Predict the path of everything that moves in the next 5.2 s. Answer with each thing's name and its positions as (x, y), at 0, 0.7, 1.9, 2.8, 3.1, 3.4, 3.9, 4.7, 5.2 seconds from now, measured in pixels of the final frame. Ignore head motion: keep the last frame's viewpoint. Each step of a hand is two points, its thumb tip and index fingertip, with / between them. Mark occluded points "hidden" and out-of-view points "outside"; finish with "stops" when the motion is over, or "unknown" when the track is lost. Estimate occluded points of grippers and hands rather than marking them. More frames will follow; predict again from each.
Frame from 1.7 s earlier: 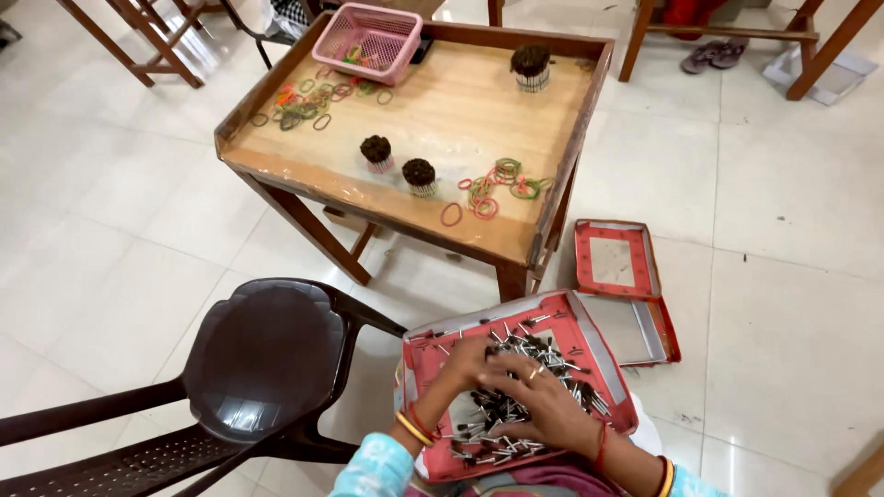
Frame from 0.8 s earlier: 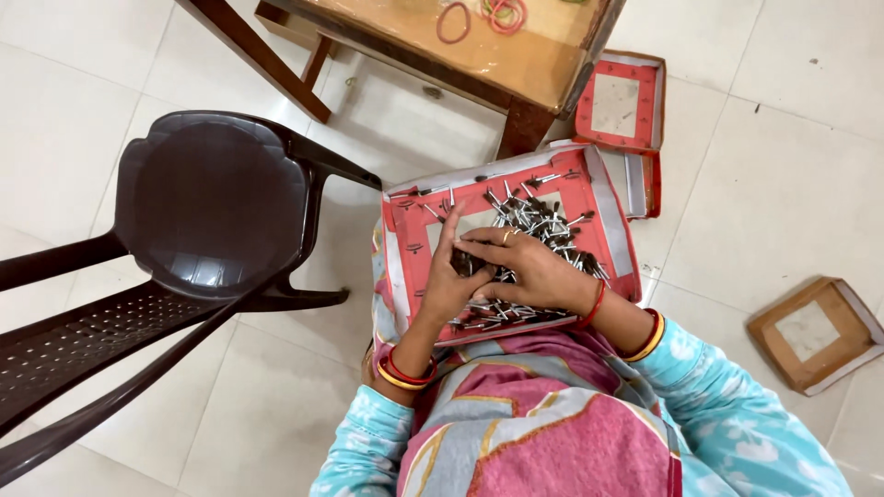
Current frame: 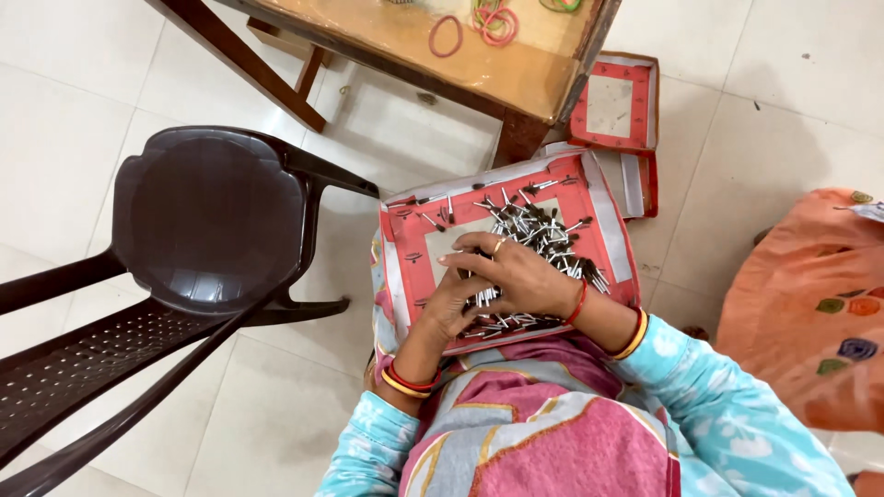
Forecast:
bundle of small black-tipped brushes: (479, 287) (482, 274) (473, 259) (478, 253) (476, 260) (470, 269) (475, 274) (479, 286) (477, 270)
left hand: (490, 280)/(488, 249) (495, 286)/(438, 208) (496, 281)/(459, 213) (505, 278)/(488, 224) (494, 271)/(472, 212) (481, 259)/(477, 231) (482, 267)/(479, 238) (491, 278)/(496, 235) (500, 284)/(474, 213)
right hand: (475, 316)/(445, 267) (484, 282)/(469, 261) (487, 285)/(471, 268) (490, 289)/(467, 276) (487, 283)/(468, 270) (499, 270)/(486, 255) (495, 269)/(477, 259) (481, 314)/(448, 239) (491, 276)/(476, 252)

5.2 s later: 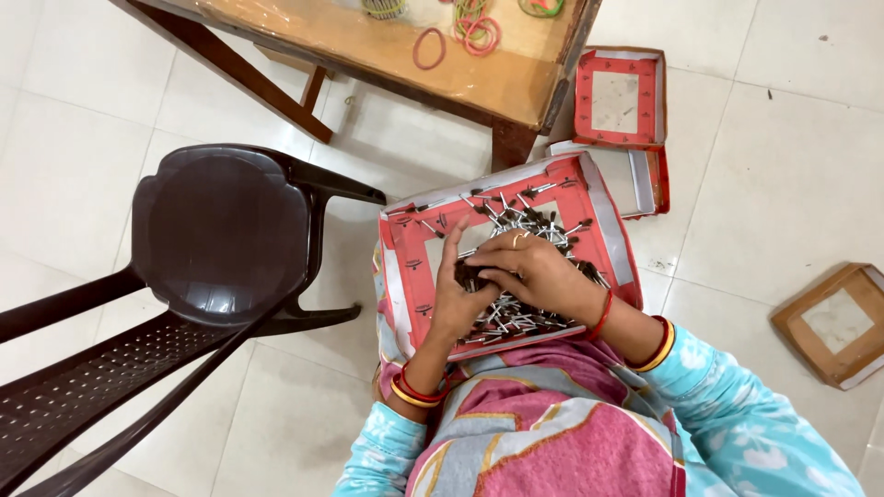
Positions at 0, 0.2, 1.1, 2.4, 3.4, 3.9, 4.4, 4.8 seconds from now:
bundle of small black-tipped brushes: (472, 275) (467, 273) (469, 279) (480, 294) (470, 267) (470, 281) (470, 279) (461, 272)
left hand: (497, 287)/(467, 218) (494, 282)/(459, 217) (473, 262)/(470, 239) (494, 288)/(490, 238) (496, 273)/(461, 217) (477, 265)/(476, 235) (486, 274)/(487, 230) (489, 286)/(478, 224)
right hand: (486, 280)/(470, 257) (488, 277)/(471, 263) (483, 276)/(474, 252) (480, 316)/(445, 262) (468, 274)/(451, 243) (465, 303)/(445, 252) (472, 314)/(432, 232) (471, 312)/(431, 250)

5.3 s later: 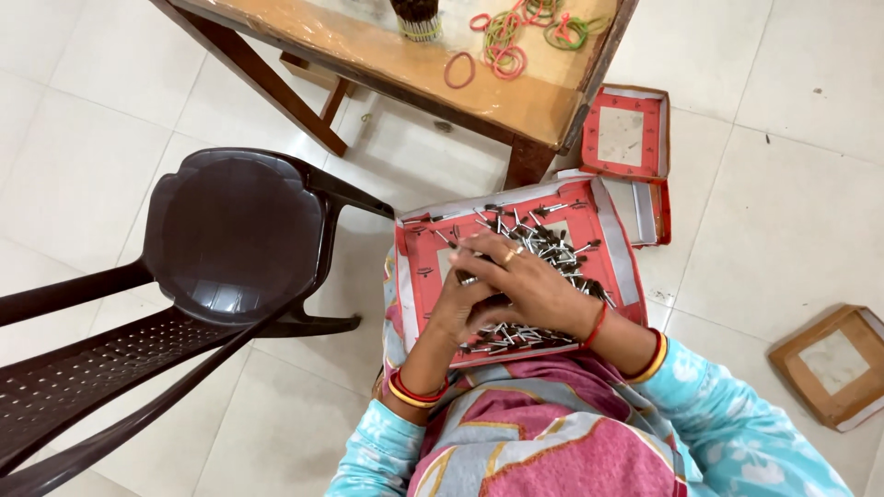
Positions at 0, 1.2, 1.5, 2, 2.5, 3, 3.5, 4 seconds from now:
bundle of small black-tipped brushes: (477, 279) (497, 271) (488, 279) (520, 271) (531, 244) (526, 255) (477, 255) (465, 11)
red rubber band: (459, 69) (459, 69) (459, 69) (459, 63) (496, 226) hidden hidden hidden
left hand: (498, 281)/(485, 234) (522, 300)/(463, 230) (464, 251)/(494, 245) (466, 76)/(456, 67) (490, 228)/(489, 211) (548, 281)/(541, 219) (515, 270)/(483, 213) (475, 313)/(456, 281)
right hand: (478, 316)/(454, 259) (481, 284)/(484, 271) (479, 276)/(482, 267) (521, 232)/(517, 244) (539, 206)/(526, 213) (525, 216)/(508, 221) (464, 226)/(460, 208) outside

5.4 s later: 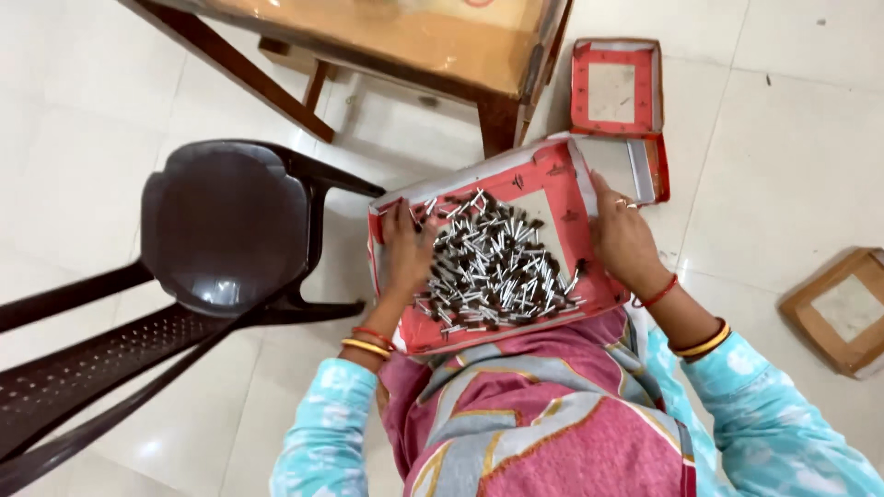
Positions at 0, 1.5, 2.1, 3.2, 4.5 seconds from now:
red cardboard tray of brushes: (493, 246) (478, 261) stops
left hand: (436, 224)/(406, 199) (477, 274)/(466, 249) (450, 254)/(473, 251) (478, 272)/(482, 255) (460, 268)/(469, 255)
right hand: (590, 221)/(589, 175) (479, 281)/(469, 227) (473, 284)/(452, 264) (485, 265)/(473, 253) (466, 292)/(448, 270)

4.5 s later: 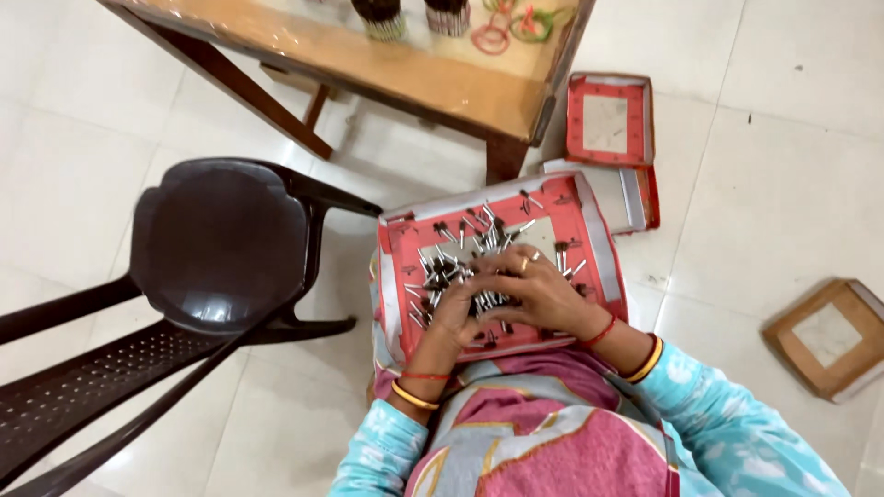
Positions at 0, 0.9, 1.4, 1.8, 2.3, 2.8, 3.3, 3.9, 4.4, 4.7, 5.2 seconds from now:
loose bunch of small black-tipped brushes: (483, 286) (478, 283) (451, 280) (455, 275) (493, 284) (518, 266) (494, 305) (490, 282) (488, 275) (491, 296) (475, 293)
left hand: (483, 275)/(491, 263) (470, 261)/(477, 256) (437, 275)/(451, 249) (472, 288)/(471, 269) (501, 307)/(493, 267) (515, 284)/(513, 261) (497, 280)/(503, 265) (503, 286)/(489, 247) (504, 287)/(494, 251) (493, 276)/(494, 257) (471, 273)/(476, 258)
right hand: (492, 299)/(478, 276) (481, 316)/(472, 291) (487, 311)/(473, 288) (476, 319)/(461, 263) (488, 331)/(472, 247) (513, 264)/(504, 235) (491, 339)/(469, 279) (492, 314)/(466, 270) (503, 272)/(491, 264) (491, 320)/(476, 275) (477, 314)/(469, 277)

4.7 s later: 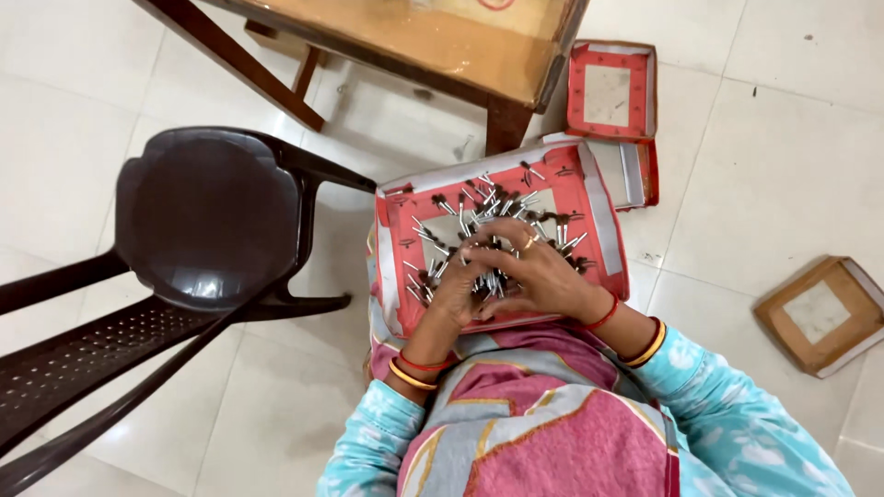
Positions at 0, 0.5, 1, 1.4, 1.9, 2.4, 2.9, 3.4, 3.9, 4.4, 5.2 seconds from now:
loose bunch of small black-tipped brushes: (488, 276) (472, 273) (461, 261) (482, 293) (496, 281) (509, 270) (483, 282) (486, 270) (486, 279) (475, 272) (474, 271)
left hand: (490, 256)/(490, 237) (467, 253)/(473, 238) (444, 239)/(445, 238) (487, 277)/(477, 256) (438, 217)/(437, 210) (508, 270)/(504, 238) (494, 274)/(484, 246) (505, 288)/(461, 214) (503, 292)/(440, 216) (483, 260)/(482, 240) (497, 282)/(444, 211)
right hand: (488, 300)/(473, 255) (474, 295)/(466, 256) (477, 284)/(487, 269) (483, 312)/(462, 247) (486, 348)/(483, 335) (500, 322)/(495, 313) (478, 312)/(458, 239) (478, 286)/(465, 265) (487, 290)/(468, 271) (500, 275)/(488, 253) (487, 281)/(468, 260)

